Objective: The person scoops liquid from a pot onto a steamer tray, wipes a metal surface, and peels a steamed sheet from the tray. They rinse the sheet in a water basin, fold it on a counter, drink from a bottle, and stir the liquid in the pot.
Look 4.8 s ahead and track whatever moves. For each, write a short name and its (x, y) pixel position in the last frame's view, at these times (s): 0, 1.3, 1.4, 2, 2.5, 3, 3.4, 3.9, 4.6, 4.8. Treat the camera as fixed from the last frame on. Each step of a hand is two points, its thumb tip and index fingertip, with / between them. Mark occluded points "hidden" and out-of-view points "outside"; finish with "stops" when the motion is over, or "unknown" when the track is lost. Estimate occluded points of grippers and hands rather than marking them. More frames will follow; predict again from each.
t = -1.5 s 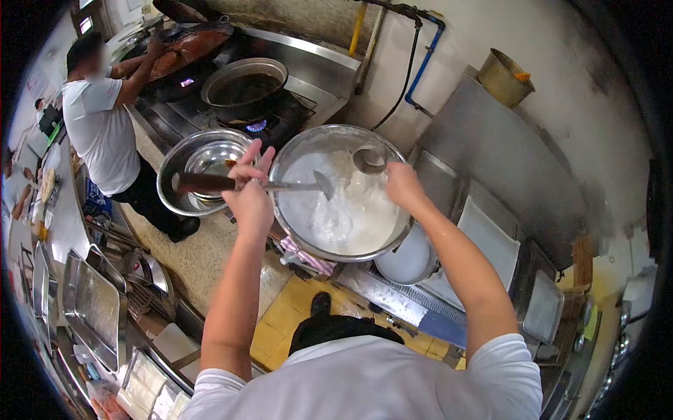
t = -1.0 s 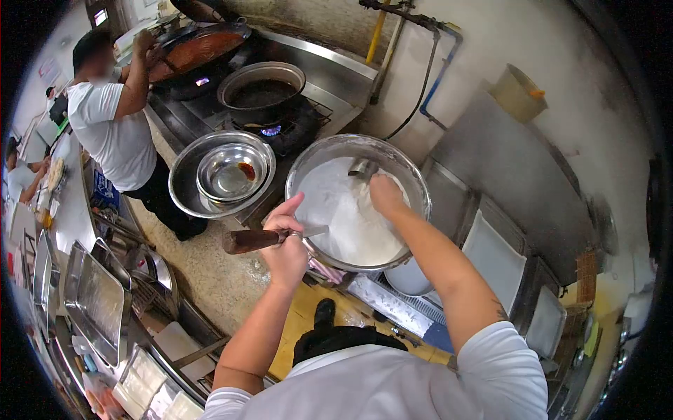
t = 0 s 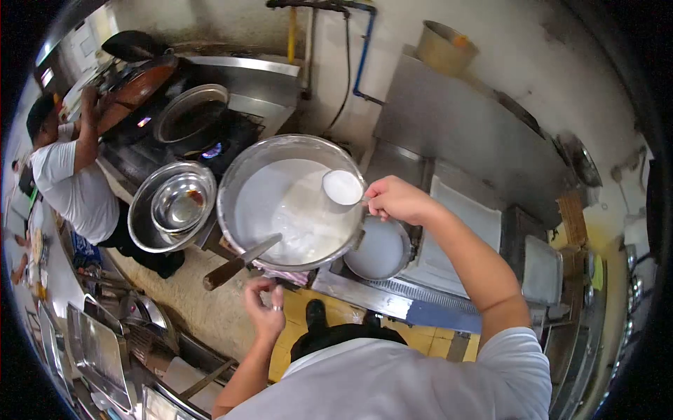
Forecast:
small metal ladle: (343, 188) (474, 235) (475, 238) (483, 250) (493, 219) (508, 226) (508, 235) (478, 234) (371, 247) (371, 251)
left hand: (279, 289)/(266, 281) (434, 298)/(432, 291) (431, 297)/(430, 290) (411, 288)/(409, 282) (447, 276)/(444, 262) (467, 248)/(451, 230) (466, 227)/(451, 208) (382, 257)/(378, 250) (373, 295)/(372, 286) (375, 310)/(372, 303)
right hand: (370, 207)/(365, 208) (477, 251)/(475, 251) (478, 252)/(477, 253) (487, 264)/(486, 264) (493, 240)/(494, 230) (505, 257)/(505, 243) (506, 267)/(506, 250) (482, 263)/(480, 249) (379, 263)/(380, 261) (382, 283)/(387, 277)

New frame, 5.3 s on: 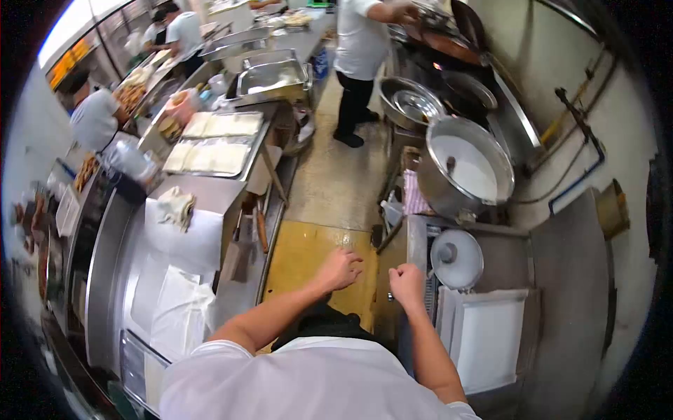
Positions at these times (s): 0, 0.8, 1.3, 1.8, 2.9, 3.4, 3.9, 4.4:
peaked stainless steel steamer lid: (191, 218) (191, 218) (192, 220) (256, 230) (499, 363) (502, 336) stops
crumpled cream rag: (176, 208) (176, 208) (175, 212) (236, 221) (520, 363) (524, 337) stops
left hand: (358, 269)/(359, 262) (172, 229)/(170, 224) (162, 227)/(161, 222) (215, 240)/(217, 234) (466, 327)/(478, 322) (471, 288)/(481, 285) (477, 285)/(486, 282) (480, 298)/(489, 296)
right hand: (390, 272)/(396, 272) (176, 208)/(179, 198) (173, 206)/(177, 201) (240, 231)/(245, 221) (523, 368)/(523, 375) (529, 340)/(530, 349) (524, 339)/(525, 348) (520, 340)/(520, 347)

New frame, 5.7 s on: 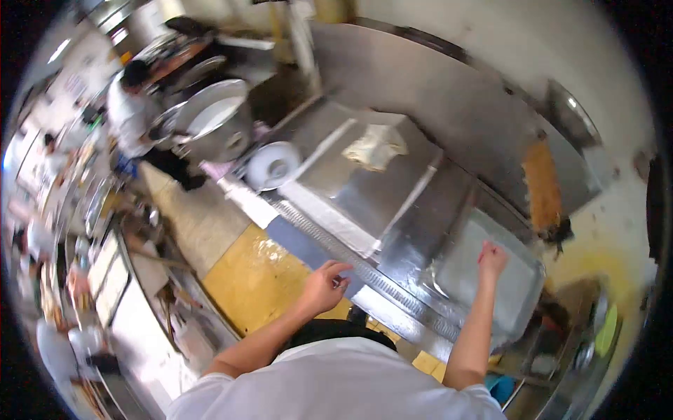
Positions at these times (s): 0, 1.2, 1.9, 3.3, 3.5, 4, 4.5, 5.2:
thin white steaming cloth: (199, 387) (199, 387) (206, 388) (224, 358) (235, 350) (311, 336) (395, 371) (510, 276)
left hand: (346, 280)/(350, 269) (163, 283)/(159, 274) (224, 412)/(219, 414) (230, 381)/(237, 385) (238, 379)/(248, 383) (253, 371)/(257, 369) (439, 411)/(443, 404) (495, 254)/(493, 249)
right hand: (484, 247)/(483, 247) (207, 339)/(203, 327) (210, 397)/(209, 393) (211, 314)/(212, 314) (223, 310)/(223, 310) (335, 385)/(330, 367) (417, 396)/(418, 384) (547, 322)/(551, 315)

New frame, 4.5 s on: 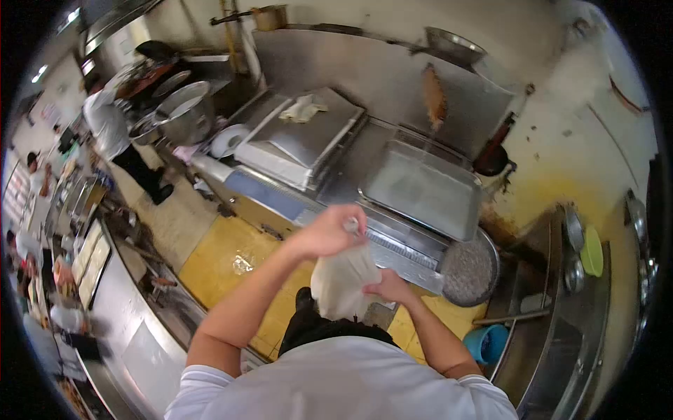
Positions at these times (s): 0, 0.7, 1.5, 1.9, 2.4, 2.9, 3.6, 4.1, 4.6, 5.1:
thin white steaming cloth: (343, 278) (425, 150) (420, 171) (414, 144) (420, 152) (422, 152) (407, 138) (407, 143) (408, 157) (416, 168)
left hand: (361, 243)/(361, 232) (381, 126)/(382, 128) (421, 165)/(416, 166) (401, 108)/(404, 106) (406, 133)/(409, 130) (406, 120)/(411, 116) (386, 100)/(392, 94) (383, 102)/(388, 97) (374, 128)/(378, 125) (428, 153)/(427, 151)
right hand: (365, 289)/(364, 278) (478, 192)/(480, 187) (436, 189)/(437, 189) (442, 179)/(440, 178) (435, 166)/(432, 165) (447, 170)/(446, 167) (442, 175)/(441, 171) (454, 183)/(451, 180) (455, 187)/(454, 188) (432, 158)/(428, 157)

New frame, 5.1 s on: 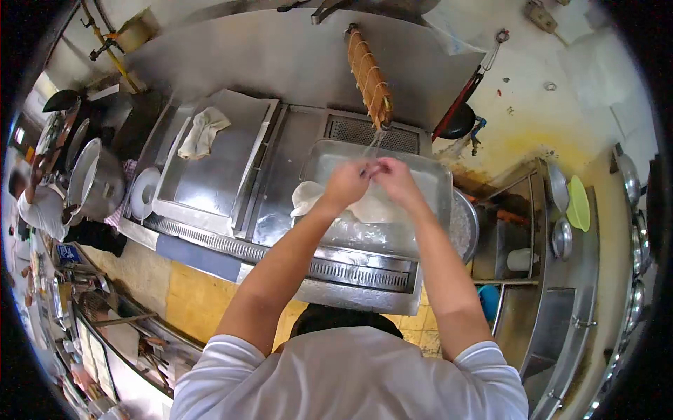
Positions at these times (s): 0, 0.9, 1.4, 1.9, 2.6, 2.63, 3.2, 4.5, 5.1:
thin white steaming cloth: (357, 204) (351, 202) (358, 186) (345, 198) (326, 201) (327, 201) (328, 199) (354, 208) (345, 178)
left hand: (372, 172)/(370, 167) (341, 160)/(351, 152) (276, 149)/(274, 152) (382, 178)/(377, 160) (360, 153)/(361, 151) (359, 155)/(360, 152) (301, 130)/(302, 123) (363, 142)/(364, 136) (334, 119)/(335, 108)
right hand: (379, 173)/(374, 171) (382, 171)/(374, 161) (442, 184)/(440, 182) (386, 172)/(382, 163) (367, 158)/(357, 150) (364, 158)/(355, 151) (413, 194)/(411, 191) (377, 166)/(374, 170) (377, 180)/(375, 178)

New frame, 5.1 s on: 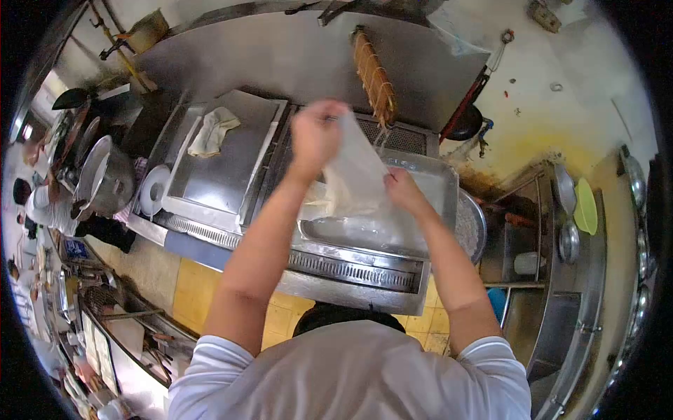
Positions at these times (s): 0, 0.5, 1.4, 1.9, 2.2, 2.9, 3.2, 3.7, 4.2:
thin white steaming cloth: (350, 176) (344, 175) (341, 173) (343, 179) (336, 202) (340, 207) (355, 188) (348, 194) (328, 184)
left hand: (339, 118)/(340, 107) (319, 114)/(321, 113) (305, 108)/(308, 102) (327, 129)/(331, 120) (348, 154)/(356, 142) (367, 187)/(364, 188) (343, 127)/(349, 114) (315, 158)/(304, 152) (401, 151)/(403, 137)
right hand: (383, 179)/(381, 177) (392, 185)/(390, 186) (392, 194)/(391, 196) (380, 174)/(378, 172) (362, 163)/(355, 161) (386, 192)/(385, 186) (390, 179)/(386, 175) (410, 174)/(408, 176) (386, 156)/(383, 145)

